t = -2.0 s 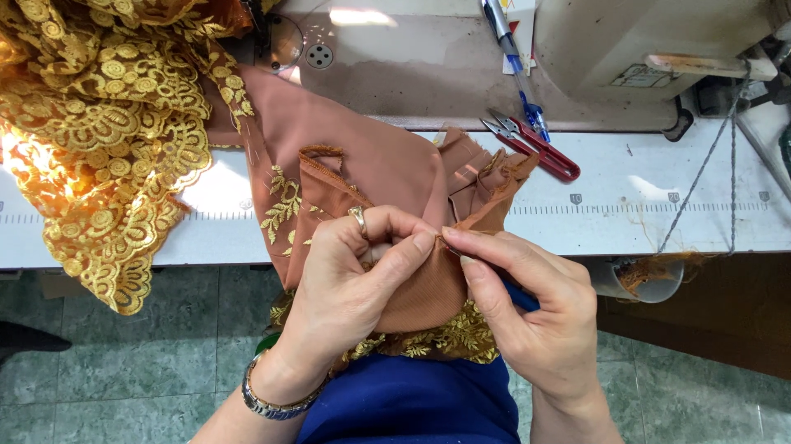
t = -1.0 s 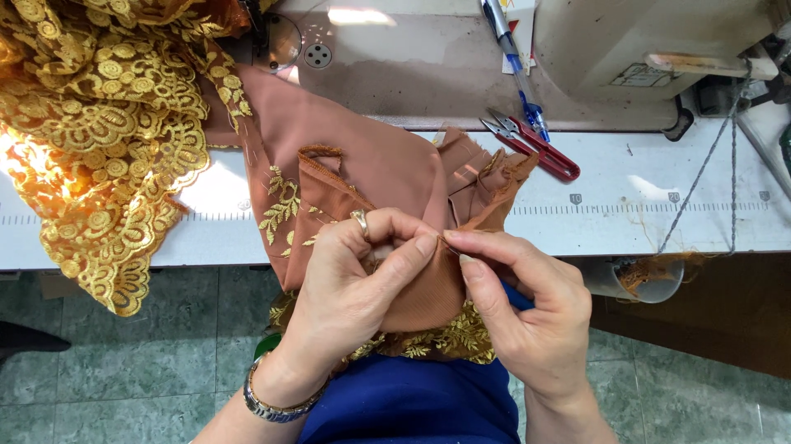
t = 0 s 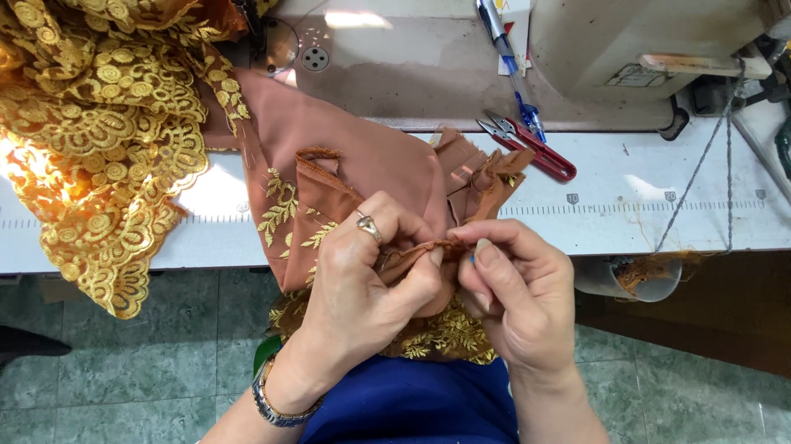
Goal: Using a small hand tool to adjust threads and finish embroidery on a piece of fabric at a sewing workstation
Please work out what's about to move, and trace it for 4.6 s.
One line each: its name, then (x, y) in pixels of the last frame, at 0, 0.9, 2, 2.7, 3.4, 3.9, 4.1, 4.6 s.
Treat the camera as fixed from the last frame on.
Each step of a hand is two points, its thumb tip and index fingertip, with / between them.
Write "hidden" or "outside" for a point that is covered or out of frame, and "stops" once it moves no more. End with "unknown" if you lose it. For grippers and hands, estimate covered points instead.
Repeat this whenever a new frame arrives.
blue-handled seam ripper: (475, 261) (474, 257) (476, 253) (471, 258) (504, 265) (503, 245) (497, 236) (506, 236)
left hand: (430, 250)/(425, 251) (457, 250)/(450, 239) (441, 250)/(447, 244) (441, 253)/(444, 246) (438, 251)/(444, 249) (445, 255)/(453, 261) (445, 259)/(453, 263) (437, 260)/(441, 262)
right hand: (484, 249)/(461, 236) (480, 241)/(463, 230) (484, 244)/(466, 235) (476, 252)/(458, 242) (451, 246)/(454, 242) (470, 242)/(467, 252) (469, 244)/(467, 254) (493, 253)/(493, 272)

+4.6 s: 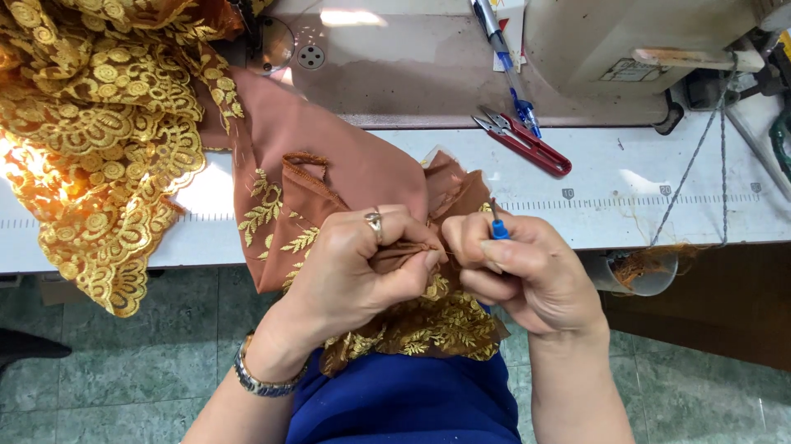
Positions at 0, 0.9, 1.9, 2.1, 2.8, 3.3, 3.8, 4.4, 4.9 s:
blue-handled seam ripper: (499, 231) (525, 242) (518, 241) (525, 236) (543, 234) (543, 234) (537, 237) (519, 249) (536, 235)
left hand: (431, 256)/(435, 258) (440, 252)/(438, 252) (446, 267)/(442, 258) (438, 264)/(435, 262) (431, 260)/(414, 270) (429, 255)/(415, 268) (443, 265)/(430, 273) (432, 256)/(428, 254) (442, 270)/(429, 254)
right hand: (486, 247)/(486, 267) (481, 248)/(483, 254) (483, 244)/(484, 257) (490, 240)/(490, 253) (505, 236)/(505, 247) (503, 237)/(504, 246) (498, 241)/(499, 250) (462, 257)/(462, 252) (494, 231)/(493, 247)

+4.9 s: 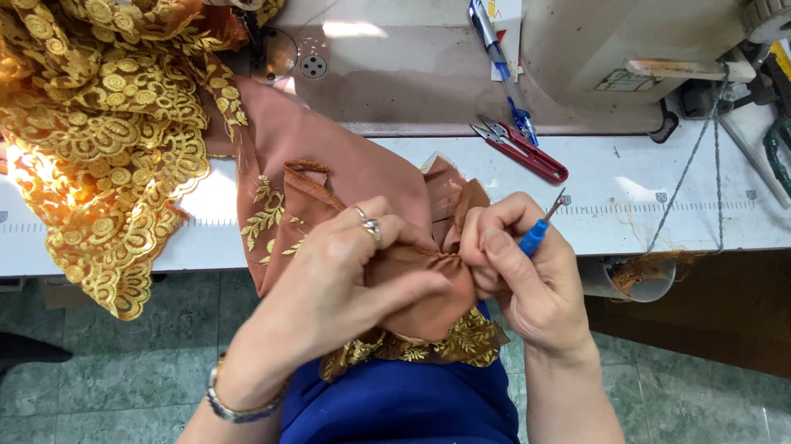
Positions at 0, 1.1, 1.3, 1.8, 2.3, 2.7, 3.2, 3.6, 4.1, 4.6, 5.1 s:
blue-handled seam ripper: (533, 239) (557, 244) (546, 251) (536, 254) (562, 245) (567, 244) (540, 251) (504, 259) (535, 253) (538, 256) (521, 259)
left hand: (441, 273)/(428, 258) (424, 253)/(403, 269) (451, 266)/(435, 258) (459, 270)/(460, 257) (433, 262)/(433, 261) (434, 270)/(429, 259) (462, 273)/(461, 255) (432, 262)/(429, 262) (430, 263)/(423, 264) (423, 251)/(402, 271) (456, 276)/(453, 255)
right hand: (491, 235)/(491, 251) (511, 239)/(508, 252) (499, 247)/(500, 259) (492, 248)/(491, 264) (516, 239)/(517, 255) (516, 240)/(519, 253) (500, 242)/(498, 256) (470, 247)/(458, 251) (473, 234)/(519, 272) (477, 228)/(515, 272) (467, 231)/(498, 273)

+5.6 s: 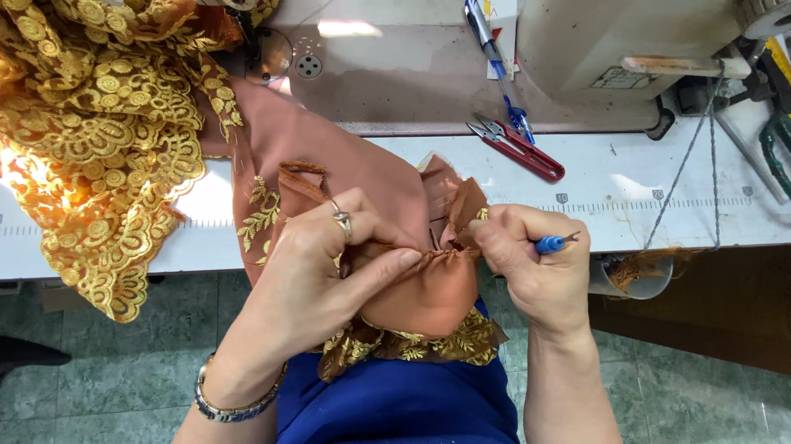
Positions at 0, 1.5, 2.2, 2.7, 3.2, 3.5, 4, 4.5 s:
blue-handled seam ripper: (550, 244) (566, 234) (570, 231) (566, 238) (614, 226) (583, 231) (533, 235) (488, 261)
left hand: (419, 253)/(414, 255) (441, 262)/(442, 257) (437, 261)/(435, 250) (458, 266)/(459, 251) (411, 254)/(403, 260) (448, 273)/(450, 245) (427, 262)/(419, 263) (428, 261)/(422, 259)
right hand: (478, 224)/(532, 265) (512, 225)/(530, 263) (508, 214)/(528, 256) (504, 220)/(529, 262) (556, 204)/(565, 245) (532, 215)/(542, 253) (493, 223)/(463, 239) (448, 237)/(479, 262)

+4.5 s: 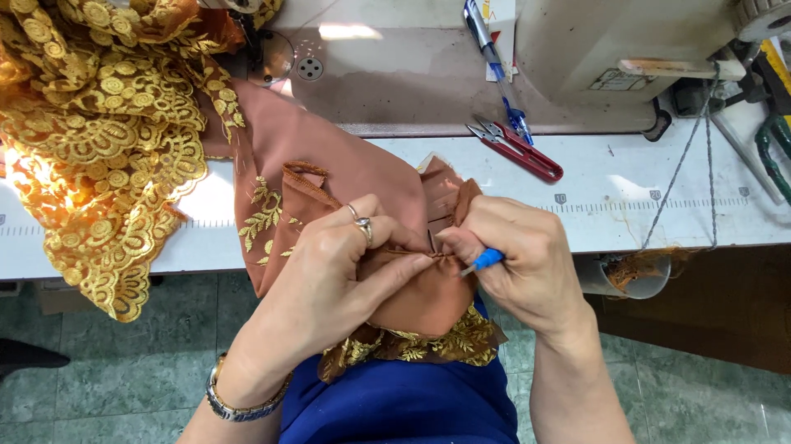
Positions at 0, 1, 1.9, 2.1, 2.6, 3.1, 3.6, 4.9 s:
blue-handled seam ripper: (487, 259) (543, 244) (552, 248) (565, 247) (550, 249) (543, 245) (563, 236) (497, 257)
left hand: (428, 259)/(422, 257) (415, 255)/(410, 253) (451, 265)/(451, 257) (444, 261)/(442, 261) (455, 268)/(453, 264) (436, 262)/(437, 259) (432, 261)/(422, 264) (412, 252)/(394, 265)
right hand: (447, 235)/(478, 260) (479, 217)/(535, 253) (486, 212)/(540, 256) (494, 209)/(549, 255) (480, 212)/(536, 257) (478, 220)/(531, 256) (529, 210)/(529, 262) (457, 222)/(487, 254)

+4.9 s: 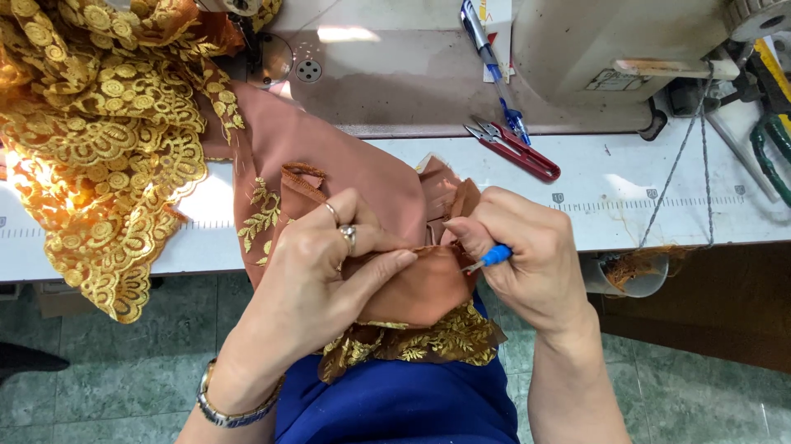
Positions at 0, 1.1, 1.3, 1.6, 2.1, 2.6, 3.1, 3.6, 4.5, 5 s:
blue-handled seam ripper: (496, 255) (505, 247) (532, 235) (517, 243) (514, 249) (513, 248) (569, 228) (588, 218) (596, 225) (603, 225)
left hand: (411, 250)/(393, 264) (425, 258)/(416, 265) (411, 248)/(398, 258) (419, 250)/(426, 229) (440, 266)/(436, 241) (452, 263)/(454, 236) (453, 267)/(453, 258) (436, 256)/(437, 254) (421, 263)/(408, 262) (418, 252)/(422, 244)
right hand: (455, 221)/(485, 253) (458, 212)/(487, 251) (480, 199)/(524, 244) (462, 209)/(482, 247) (459, 213)/(484, 252) (463, 211)/(505, 252) (551, 194)/(509, 244) (562, 181)/(536, 244) (569, 183)/(538, 248) (574, 182)/(544, 246)

